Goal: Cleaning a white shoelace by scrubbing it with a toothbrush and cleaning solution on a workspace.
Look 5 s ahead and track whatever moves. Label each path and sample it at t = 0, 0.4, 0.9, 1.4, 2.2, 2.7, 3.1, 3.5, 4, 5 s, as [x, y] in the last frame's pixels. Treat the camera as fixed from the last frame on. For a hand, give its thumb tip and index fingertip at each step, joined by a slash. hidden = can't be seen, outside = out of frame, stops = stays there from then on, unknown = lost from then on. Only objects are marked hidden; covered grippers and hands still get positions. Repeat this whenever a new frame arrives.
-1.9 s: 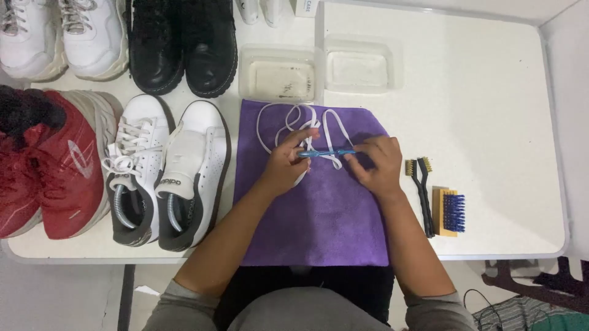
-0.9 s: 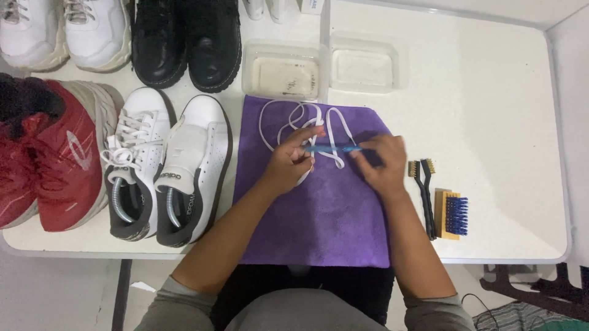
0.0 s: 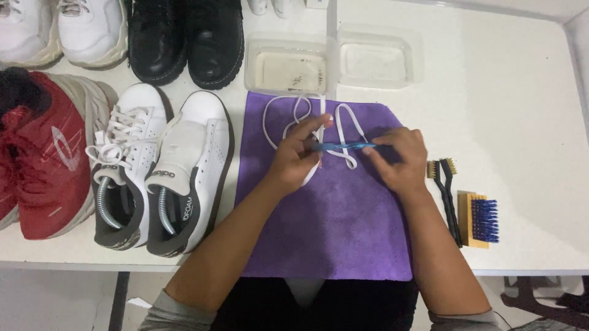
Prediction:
left hand: [321, 156]/[328, 118] [321, 158]/[328, 118] [320, 158]/[329, 119] [322, 160]/[331, 122] [324, 162]/[337, 125] [326, 163]/[336, 125] [324, 164]/[336, 127] [325, 164]/[335, 124] [322, 164]/[332, 123] [325, 167]/[339, 127]
right hand: [362, 146]/[373, 141] [373, 141]/[383, 138] [371, 143]/[383, 140] [362, 145]/[373, 143] [360, 147]/[372, 144] [373, 144]/[384, 141] [365, 148]/[376, 145] [374, 143]/[384, 140] [373, 146]/[384, 141] [357, 155]/[368, 149]

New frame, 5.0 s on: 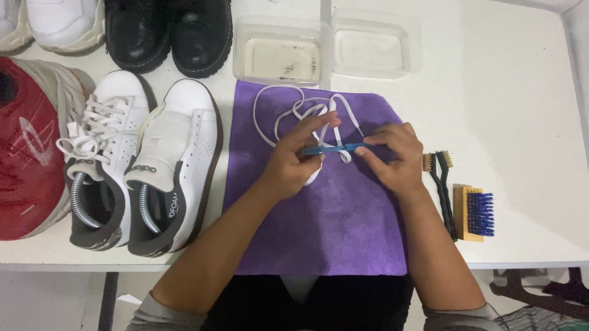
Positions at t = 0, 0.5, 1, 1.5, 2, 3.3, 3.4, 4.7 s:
blue toothbrush: [351, 147] [367, 134] [355, 140] [352, 144] [362, 136] [356, 145] [372, 135] [371, 132]
right hand: [353, 147]/[364, 140] [373, 134]/[383, 131] [360, 141]/[370, 137] [354, 144]/[365, 137] [367, 138]/[377, 134] [360, 145]/[372, 139] [377, 136]/[388, 131] [376, 132]/[387, 129]

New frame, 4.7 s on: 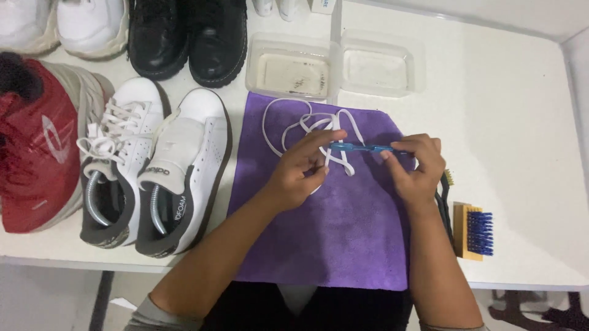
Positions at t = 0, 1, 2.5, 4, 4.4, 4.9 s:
blue toothbrush: [375, 149] [359, 158] [375, 150] [367, 152] [361, 160] [372, 152]
right hand: [380, 149]/[391, 146] [363, 159]/[375, 156] [380, 152]/[391, 149] [372, 154]/[384, 151] [366, 162]/[379, 158] [379, 153]/[390, 152]

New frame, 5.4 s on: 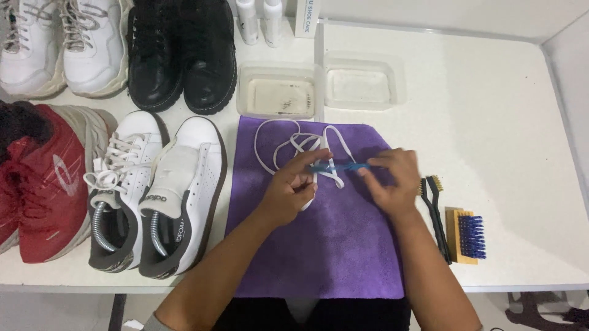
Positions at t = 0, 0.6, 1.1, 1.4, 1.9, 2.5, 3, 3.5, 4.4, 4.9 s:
blue toothbrush: [354, 166] [362, 162] [338, 170] [339, 171] [351, 163] [363, 159] [357, 155] [346, 153] [368, 153] [418, 130]
left hand: [314, 188]/[328, 153] [309, 192]/[320, 157] [308, 182]/[316, 145] [308, 182]/[318, 144] [308, 185]/[318, 144] [307, 186]/[315, 143] [304, 183]/[312, 148] [312, 190]/[308, 135] [325, 182]/[324, 197] [329, 192]/[329, 204]
right hand: [358, 168]/[368, 164] [367, 163]/[378, 160] [344, 172]/[354, 166] [343, 173]/[352, 168] [357, 165]/[367, 162] [369, 162]/[379, 160] [365, 157]/[374, 155] [328, 179]/[326, 172] [331, 162]/[335, 169] [384, 141]/[378, 146]

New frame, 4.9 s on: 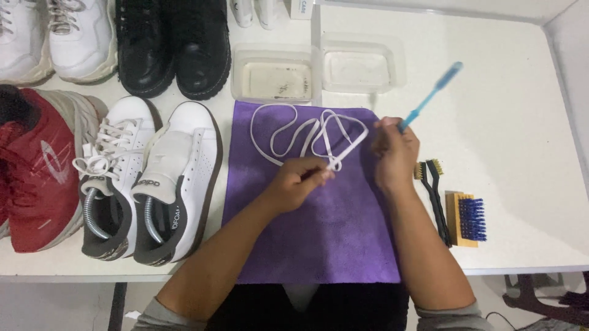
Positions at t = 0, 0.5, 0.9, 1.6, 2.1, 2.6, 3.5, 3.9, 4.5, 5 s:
blue toothbrush: [419, 109] [358, 149] [353, 151] [363, 141] [360, 138] [338, 136] [335, 141] [344, 136] [334, 147] [344, 142]
white shoelace: [317, 138] [311, 135] [313, 135] [313, 136] [314, 135] [305, 135] stops
left hand: [328, 174]/[328, 185] [317, 159]/[326, 149] [320, 164]/[329, 141] [325, 168]/[334, 162] [324, 169]/[338, 155] [300, 159]/[310, 126] [297, 153]/[306, 124] [296, 158]/[305, 124] [302, 164]/[315, 129] [307, 164]/[319, 126]
right hand: [383, 121]/[378, 127] [334, 152]/[334, 157] [321, 153]/[320, 147] [338, 147]/[337, 149] [340, 144]/[335, 147] [346, 143]/[344, 136] [338, 141]/[344, 139] [347, 137]/[360, 134] [335, 147]/[346, 141] [347, 143]/[358, 137]

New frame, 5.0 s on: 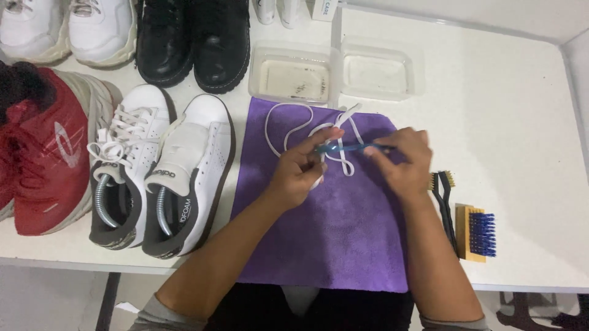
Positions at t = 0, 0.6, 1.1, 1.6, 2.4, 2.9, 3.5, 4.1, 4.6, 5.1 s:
blue toothbrush: [361, 147] [356, 153] [357, 153] [355, 155] [359, 147] [355, 147] [345, 157] [347, 157] [366, 145] [356, 151]
left hand: [323, 167]/[339, 129] [323, 167]/[337, 136] [327, 172]/[338, 140] [326, 174]/[341, 144] [319, 166]/[333, 131] stops
right hand: [363, 149]/[375, 144] [359, 149]/[372, 146] [361, 150]/[375, 145] [358, 151]/[371, 147] [362, 150]/[376, 144] [359, 149]/[373, 143] [351, 155]/[366, 150] [350, 156]/[363, 149] [369, 146]/[384, 141] [360, 152]/[374, 145]

